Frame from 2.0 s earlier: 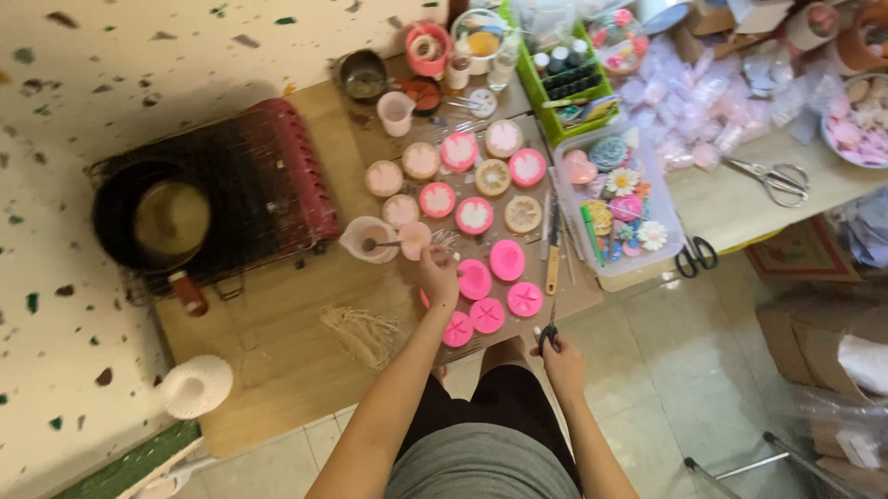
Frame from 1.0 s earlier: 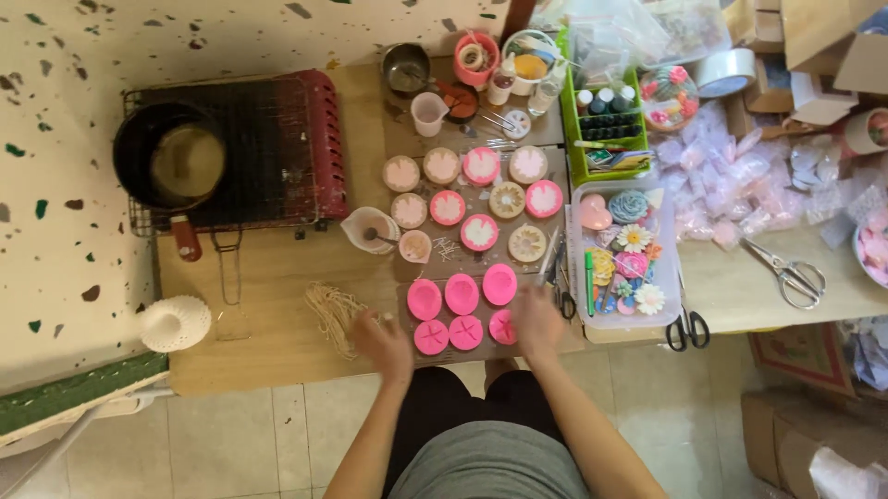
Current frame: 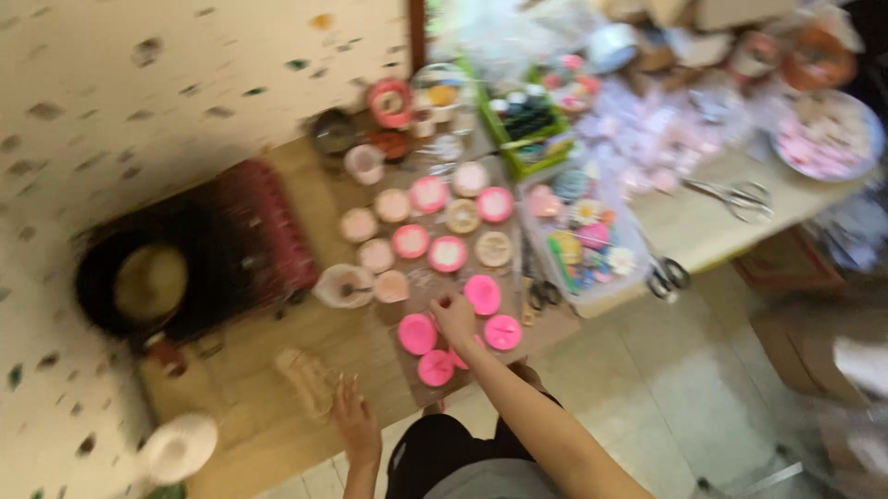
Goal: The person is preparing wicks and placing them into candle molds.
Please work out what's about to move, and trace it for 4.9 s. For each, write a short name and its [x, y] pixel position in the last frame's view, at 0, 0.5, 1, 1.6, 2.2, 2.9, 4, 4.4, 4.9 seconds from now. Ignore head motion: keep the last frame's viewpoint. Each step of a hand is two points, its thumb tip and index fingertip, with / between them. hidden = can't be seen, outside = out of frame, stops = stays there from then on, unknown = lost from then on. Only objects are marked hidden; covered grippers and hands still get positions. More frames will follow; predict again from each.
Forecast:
round beige silicone mold: [493, 249] [493, 249] [493, 249] [493, 249] [527, 247] [508, 246] [405, 355] [387, 351] [379, 352]
right hand: [434, 302]/[441, 304] [677, 269]/[683, 275] [741, 235]/[744, 234] [789, 301]/[779, 295] [531, 245]/[536, 242] [515, 249]/[520, 235] [503, 250]/[508, 244] [498, 253]/[505, 246] [542, 302]/[554, 295]

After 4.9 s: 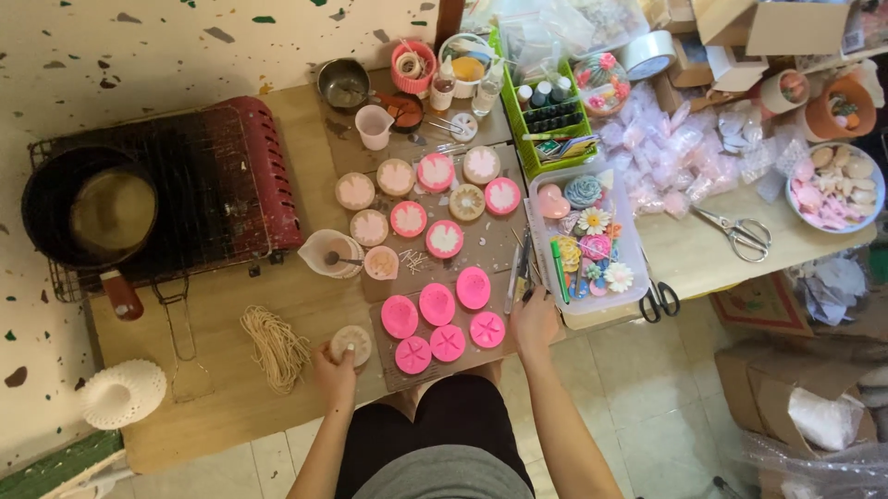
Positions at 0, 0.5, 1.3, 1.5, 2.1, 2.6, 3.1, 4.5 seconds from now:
wooden-handled knife: [523, 277] [521, 273] [506, 277] [503, 274] [498, 275] [514, 257] [507, 261] [510, 268]
left hand: [349, 345]/[334, 341] [344, 351]/[318, 336] [346, 349]/[315, 334] [344, 350]/[314, 333] [346, 350]/[310, 335] [349, 350]/[313, 336] [349, 351]/[315, 336] [354, 351]/[320, 336]
right hand: [522, 298]/[535, 292] [507, 300]/[523, 300] [509, 301]/[510, 282] [508, 297]/[508, 277] [507, 297]/[504, 275] [520, 277]/[517, 257] [516, 281]/[510, 260] [513, 308]/[516, 281]

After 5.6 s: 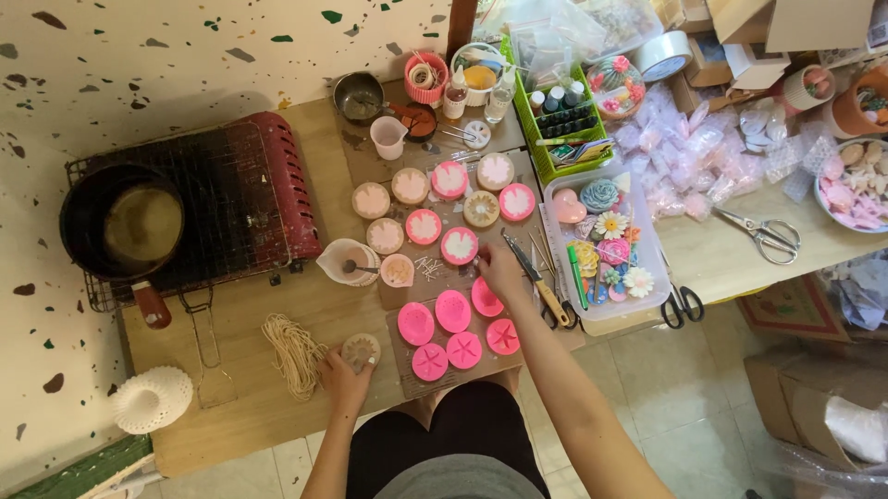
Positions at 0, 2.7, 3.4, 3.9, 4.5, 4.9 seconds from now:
round beige silicone mold: [361, 352] hidden [357, 390] [346, 393] [345, 384] [379, 353]
round beige silicone mold: [481, 209] [481, 209] [514, 197] [508, 204] [492, 210] [486, 213]
right hand: [477, 260]/[480, 252] [580, 257]/[572, 253] [512, 210]/[527, 198] [521, 214]/[528, 212] [504, 226]/[511, 224] [449, 273]/[452, 266]

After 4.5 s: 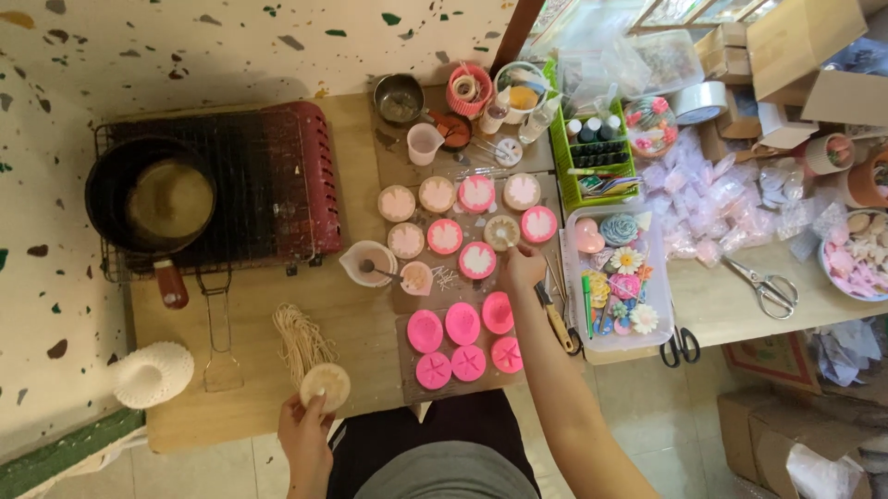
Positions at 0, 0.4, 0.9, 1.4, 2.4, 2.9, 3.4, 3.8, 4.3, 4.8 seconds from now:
round beige silicone mold: [325, 388] [365, 363] [413, 343] [442, 345] [447, 349] [450, 352] [452, 356] stops
short white wick piece: hidden [447, 278] [466, 293] [459, 348] [473, 356] [467, 349] [464, 359] stops
left hand: [317, 395]/[308, 392] [349, 372]/[348, 366] [393, 354]/[398, 337] [422, 356]/[426, 336] [420, 349]/[431, 339] [428, 355]/[433, 340] [430, 358]/[436, 347] [434, 362]/[437, 352] [439, 363]/[438, 349] [445, 365]/[444, 350]
right hand: [508, 246]/[515, 244] [446, 286]/[450, 280] [465, 299]/[465, 292] [462, 365]/[461, 355] [475, 364]/[472, 355] [470, 363]/[472, 348] [468, 367]/[472, 358] [463, 371]/[467, 362] stops

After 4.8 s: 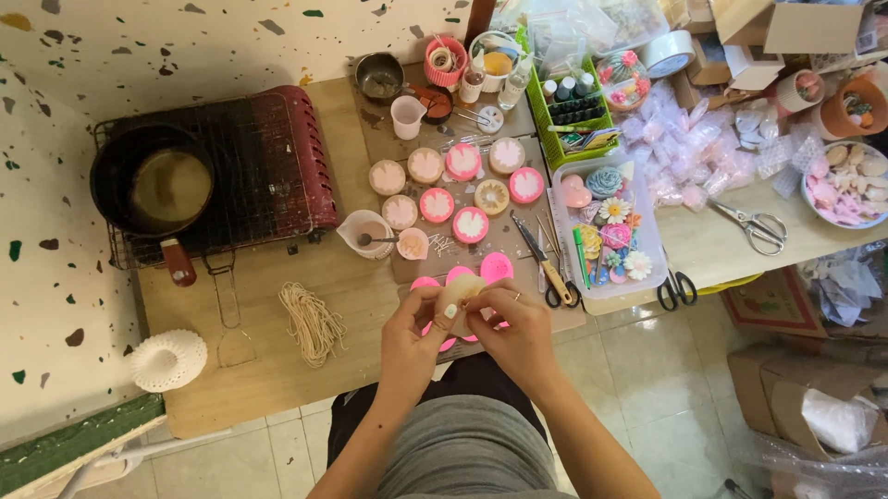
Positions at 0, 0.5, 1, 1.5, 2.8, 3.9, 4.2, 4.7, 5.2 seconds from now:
round beige silicone mold: [462, 302] [460, 305] [453, 299] [473, 283] [505, 228] [507, 222] [507, 222] [512, 228] [512, 228]
left hand: [451, 307]/[449, 296] [445, 302]/[448, 296] [431, 296]/[434, 290] [443, 287]/[447, 281] [372, 347]/[389, 346] [340, 369]/[352, 365] [341, 367]/[353, 364] [345, 373]/[354, 369] [387, 346]/[401, 344]
right hand: [471, 310]/[470, 302] [464, 316]/[466, 309] [528, 267]/[528, 256] [541, 280]/[555, 271] [515, 236]/[518, 235] [510, 227]/[517, 216] [513, 229]/[524, 221] [519, 204]/[535, 179] [508, 204]/[517, 199]

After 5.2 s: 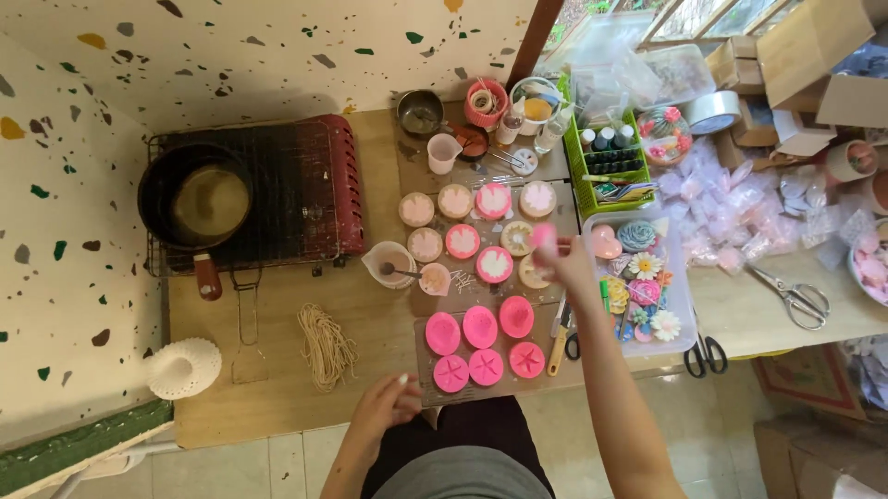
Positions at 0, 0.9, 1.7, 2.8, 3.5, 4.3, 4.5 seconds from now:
pink mold filled with wax: [544, 241] [463, 371] [459, 350] [462, 356] [460, 335] [460, 321] [460, 331]
left hand: [400, 381]/[414, 380] [471, 368]/[471, 353] [463, 347]/[466, 331] [457, 336]/[473, 333] [457, 321]/[469, 317] [453, 315]/[460, 303] [449, 319]/[458, 310]
right hand: [536, 249]/[546, 243] [491, 370]/[489, 369] [480, 370]/[483, 363] [489, 375]/[485, 373] [476, 358]/[475, 349] [480, 345]/[476, 325] [472, 349]/[470, 342]

